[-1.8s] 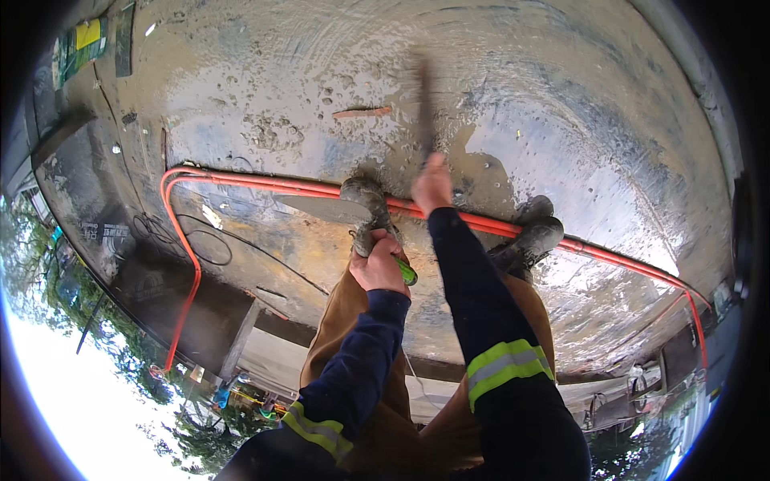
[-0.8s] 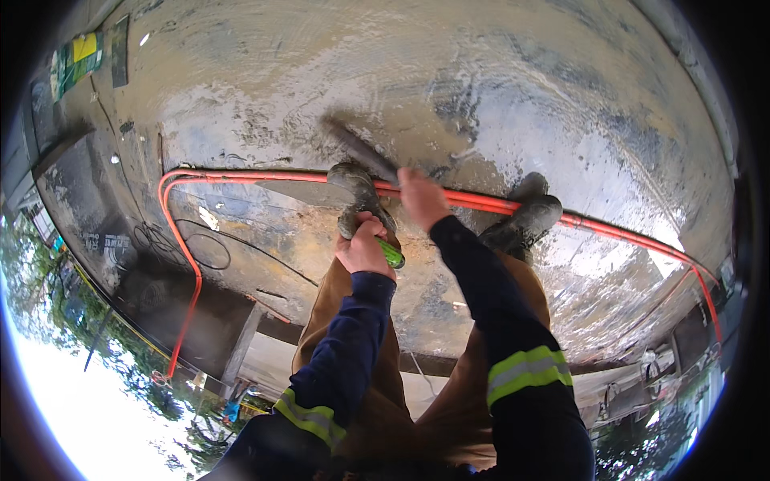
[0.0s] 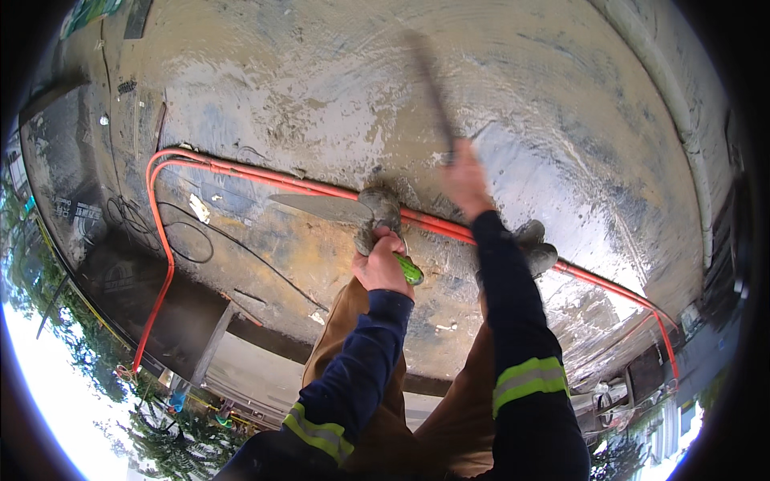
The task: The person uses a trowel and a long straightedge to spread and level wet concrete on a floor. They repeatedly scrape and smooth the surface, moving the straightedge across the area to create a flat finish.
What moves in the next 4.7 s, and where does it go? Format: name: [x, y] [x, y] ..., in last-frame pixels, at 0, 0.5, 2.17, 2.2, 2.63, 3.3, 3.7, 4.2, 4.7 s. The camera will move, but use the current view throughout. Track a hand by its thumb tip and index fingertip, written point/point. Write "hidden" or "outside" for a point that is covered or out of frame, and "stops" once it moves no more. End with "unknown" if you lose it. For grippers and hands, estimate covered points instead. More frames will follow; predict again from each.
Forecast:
dark stick hand broom: [434, 96] [357, 61] outside outside [307, 108] [299, 98] outside outside outside
pointed trowel with green handle: [359, 221] [323, 194] [273, 183] [274, 183] [273, 169] [281, 157] [264, 140] [236, 79] [216, 95]
round silver lid with red trim: hidden hidden [240, 72] [240, 72] [229, 108] hidden hidden hidden hidden
left hand: [392, 240]/[387, 233] [356, 208]/[349, 201] [304, 190]/[297, 185] [304, 190]/[297, 185] [303, 179]/[295, 173] [308, 172]/[302, 164] [302, 151]/[294, 143] [264, 66]/[259, 66] [242, 82]/[238, 82]
right hand: [453, 160]/[463, 145] [391, 101]/[393, 95] [425, 23]/[425, 10] [444, 9]/outside [355, 121]/[353, 115] [352, 106]/[351, 98] [429, 29]/[440, 8] outside outside

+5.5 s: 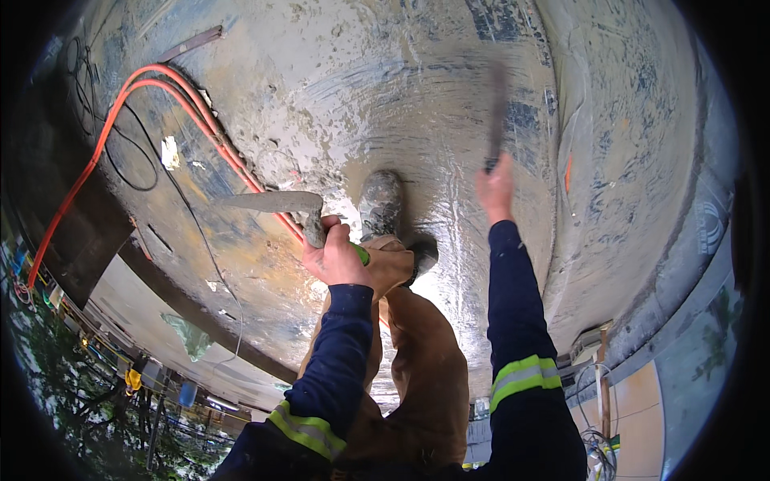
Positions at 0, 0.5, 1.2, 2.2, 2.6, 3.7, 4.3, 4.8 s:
dark stick hand broom: [497, 118] [460, 98] [501, 4] outside outside [393, 27] [253, 149] [245, 114]
pointed trowel with green handle: [301, 207] [313, 206] [317, 184] [268, 122] [286, 130] [261, 148] [269, 234] [238, 121]
left hand: [339, 227]/[333, 221] [351, 228]/[347, 221] [356, 204]/[350, 196] [300, 132]/[291, 127] [322, 142]/[313, 137] [291, 148]/[285, 144] [252, 197]/[266, 182] [244, 111]/[262, 94]
right hand: [474, 172]/[484, 160] [471, 158]/[479, 143] [487, 57]/[501, 43] outside [393, 27]/[393, 11] [394, 78]/[402, 67] [320, 202]/[303, 141] outside

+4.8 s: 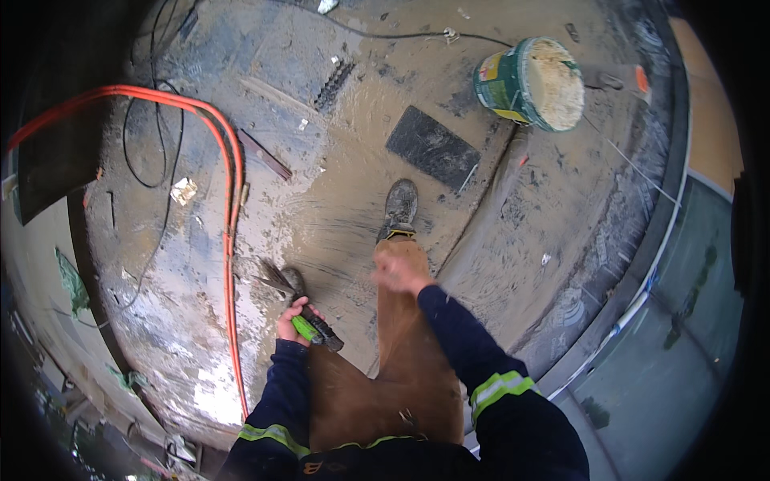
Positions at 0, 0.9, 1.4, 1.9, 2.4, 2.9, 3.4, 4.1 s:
dark stick hand broom: [296, 303] [336, 277] [258, 287] [192, 348] [160, 246] [85, 135] [100, 220] [165, 218]
pointed trowel with green handle: [291, 303] [337, 283] [278, 302] [216, 358] [176, 250] [100, 123] [131, 208] [250, 190]
dark rectangular tile: [433, 148] [411, 157] [432, 174] [567, 203] [621, 201] outside hidden outside
left hand: [300, 307]/[305, 298] [356, 291]/[357, 286] [302, 322]/[301, 314] [240, 380]/[234, 375] [209, 272]/[199, 270] [119, 150]/[123, 151] [185, 210]/[188, 222] [335, 165]/[331, 187]
right hand: [376, 275]/[379, 260] [420, 162]/[425, 149] [457, 198]/[457, 187] [556, 215]/[566, 206] [630, 203]/[625, 207] [639, 10]/[630, 11] unknown

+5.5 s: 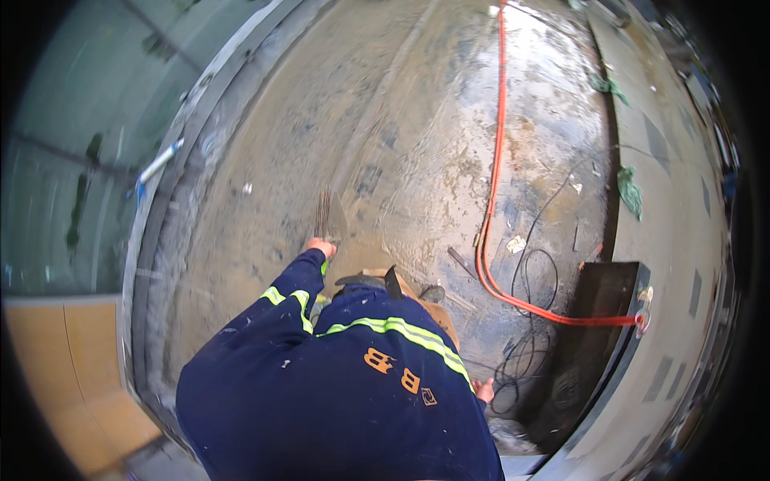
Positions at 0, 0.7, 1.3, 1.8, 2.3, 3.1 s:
dark stick hand broom: [322, 219] [278, 330] [262, 234] [251, 272] [397, 429] [341, 375]
pointed trowel with green handle: [336, 228] [294, 330] [278, 242] [266, 266] [403, 413] [348, 372]
left hand: [324, 253]/[317, 249] [305, 349]/[298, 352] [284, 262]/[280, 264] [281, 280]/[281, 285] [415, 387]/[418, 393] [348, 366]/[352, 367]
right hand: [491, 375]/[479, 378] [529, 291]/[523, 298] [509, 274]/[505, 282] [525, 255]/[527, 256] [369, 71]/[369, 71] [301, 312]/[303, 310]

